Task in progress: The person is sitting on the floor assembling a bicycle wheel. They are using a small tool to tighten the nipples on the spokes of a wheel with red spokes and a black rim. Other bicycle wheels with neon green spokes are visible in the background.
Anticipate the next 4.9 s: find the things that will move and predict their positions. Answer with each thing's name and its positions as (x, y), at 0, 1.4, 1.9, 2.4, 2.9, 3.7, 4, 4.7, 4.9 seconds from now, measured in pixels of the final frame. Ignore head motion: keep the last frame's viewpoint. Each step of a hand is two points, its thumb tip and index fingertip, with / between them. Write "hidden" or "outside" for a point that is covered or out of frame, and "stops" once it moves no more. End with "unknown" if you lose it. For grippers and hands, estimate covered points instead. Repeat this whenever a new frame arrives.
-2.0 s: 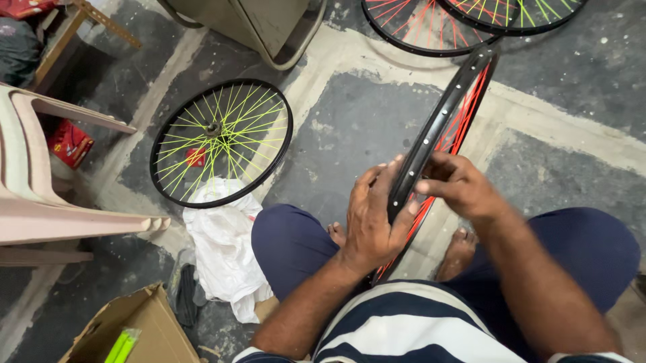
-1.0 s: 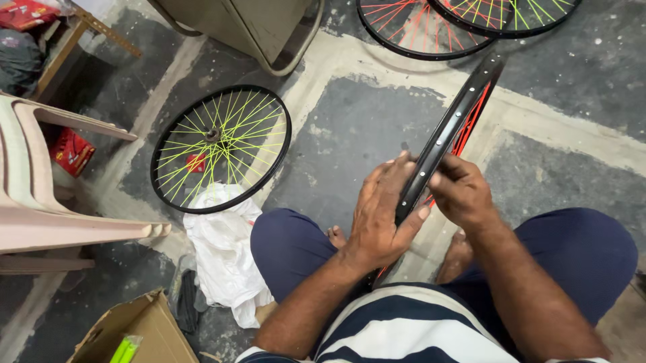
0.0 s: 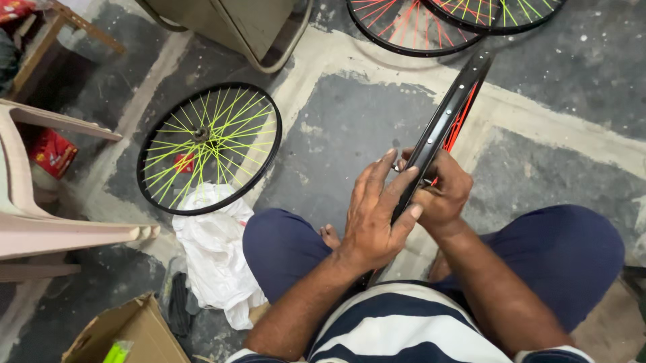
small metal spoke wrench: hidden (423, 178) (418, 183) (425, 182) (425, 174) (424, 162) hidden hidden hidden
left hand: (416, 209)/(411, 169) (418, 211)/(401, 162) (415, 208)/(397, 161) (417, 209)/(404, 161) (419, 213)/(420, 174) (419, 189)/(419, 150) (418, 212)/(402, 169) (411, 209)/(406, 175) (411, 211)/(407, 177)
right hand: (410, 179)/(418, 164) (413, 187)/(415, 167) (397, 174)/(394, 155) (409, 171)/(419, 165) (428, 187)/(409, 171) (427, 175)/(432, 159) (430, 174)/(416, 163) (407, 193)/(419, 185) (420, 187)/(424, 178)

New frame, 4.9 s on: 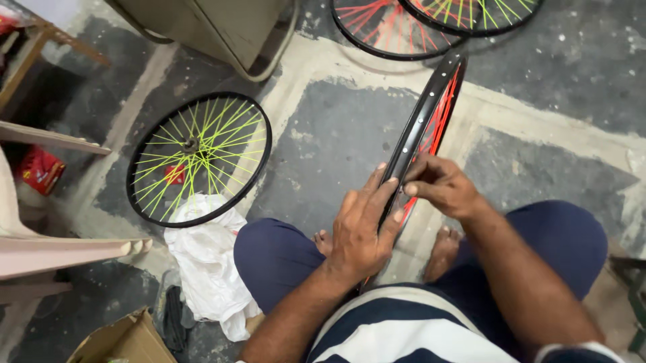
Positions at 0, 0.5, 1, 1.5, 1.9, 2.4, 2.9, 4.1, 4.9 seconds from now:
left hand: (396, 214)/(390, 180) (399, 212)/(392, 182) (398, 214)/(392, 185) (400, 213)/(394, 182) (398, 212)/(390, 183) (397, 212)/(387, 191) (402, 214)/(393, 192) (396, 212)/(390, 181) (398, 184)/(392, 154)
right hand: (406, 190)/(409, 181) (406, 195)/(398, 188) (410, 194)/(401, 176) (396, 195)/(388, 168) (403, 192)/(391, 180) (411, 191)/(407, 175) (397, 188)/(393, 168) (406, 186)/(391, 169) (414, 190)/(413, 176)

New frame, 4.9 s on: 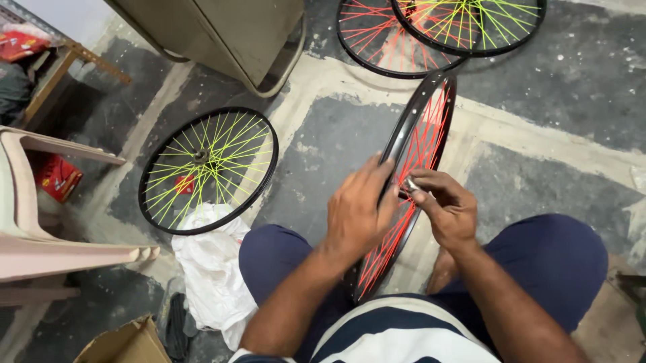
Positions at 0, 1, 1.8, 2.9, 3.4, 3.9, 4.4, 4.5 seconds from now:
small metal spoke wrench: (411, 185) (396, 199) hidden hidden hidden hidden (400, 189) hidden
left hand: (393, 189)/(387, 160) (388, 218)/(382, 190) (401, 230)/(396, 202) (393, 216)/(386, 193) (393, 214)/(385, 194) (390, 212)/(381, 193) stops
right hand: (410, 197)/(409, 183) (386, 199)/(398, 191) (410, 207)/(391, 194) (401, 203)/(397, 184) (385, 192)/(402, 185) (397, 196)/(388, 178) (399, 191)/(397, 182) (400, 188)/(390, 179)

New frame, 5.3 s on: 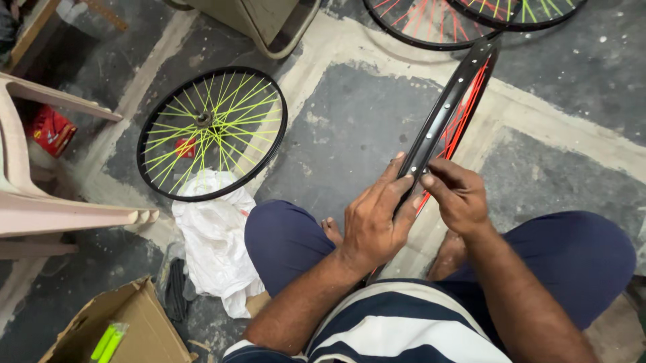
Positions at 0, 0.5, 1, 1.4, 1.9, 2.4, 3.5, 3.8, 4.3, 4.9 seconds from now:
black bicycle wheel with red spokes: (430, 161) (435, 170) (445, 170) (437, 177) (440, 176) stops
left hand: (418, 199)/(408, 179) (422, 203)/(412, 183) (440, 206)/(424, 168) (411, 174)/(431, 184) (420, 166)/(448, 177) (391, 163)/(433, 188) (432, 199)/(444, 179) (423, 177)/(440, 170) (421, 167)/(439, 182) (387, 136)/(422, 142)
right hand: (427, 177)/(421, 165) (419, 191)/(415, 163) (426, 173)/(446, 170) (432, 196)/(440, 178) (437, 205)/(429, 170) (409, 182)/(433, 181) (430, 193)/(433, 169) (420, 176)/(441, 184) (438, 199)/(438, 164) (424, 192)/(435, 171)

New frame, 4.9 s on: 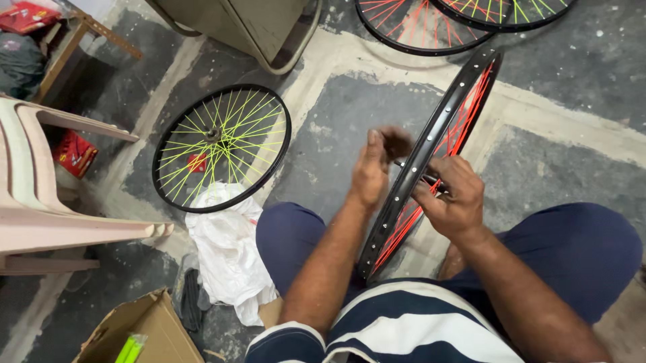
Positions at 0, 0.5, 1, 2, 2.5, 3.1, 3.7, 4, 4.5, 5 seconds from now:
black bicycle wheel with red spokes: (430, 167) (431, 177) (429, 182) (432, 175) (427, 170) (425, 167) (431, 167) (430, 175) (435, 181) (433, 173)
small metal spoke wrench: hidden hidden (443, 155) (421, 173) (418, 171) (424, 175) stops
left hand: (374, 134)/(409, 139) (440, 151)/(436, 107) (439, 150)/(436, 114) (416, 199)/(412, 164) (412, 194)/(408, 159) (417, 196)/(413, 159) (420, 199)/(416, 164) stops
right hand: (412, 184)/(421, 163) (413, 185)/(420, 170) (437, 170)/(449, 147) (437, 169)/(422, 164) (430, 166)/(421, 162) (429, 177)/(432, 166) (409, 168)/(418, 146) (414, 185)/(425, 170) (408, 180)/(420, 170) (411, 182)/(418, 164)

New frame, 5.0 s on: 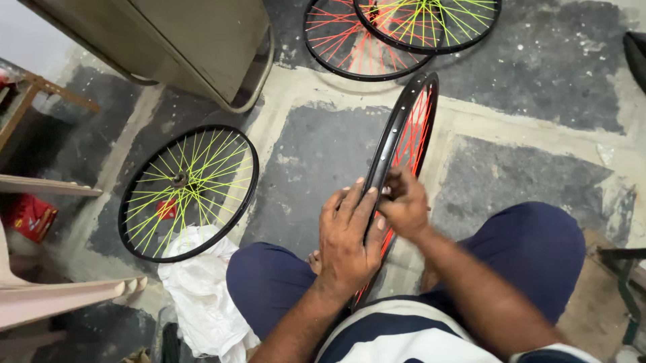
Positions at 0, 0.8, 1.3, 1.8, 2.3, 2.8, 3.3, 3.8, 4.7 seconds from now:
left hand: (381, 223)/(373, 191) (377, 220)/(369, 189) (382, 219)/(374, 186) (380, 217)/(374, 184) (406, 153)/(395, 119) (383, 223)/(376, 193) (388, 223)/(378, 194) (379, 229)/(370, 200) (381, 220)/(375, 191)
right hand: (375, 201)/(379, 184) (384, 202)/(384, 186) (379, 198)/(382, 180) (388, 196)/(374, 186) (391, 175)/(381, 173) (385, 190)/(375, 185) (378, 210)/(384, 191) (382, 210)/(370, 201) (378, 195)/(379, 185)

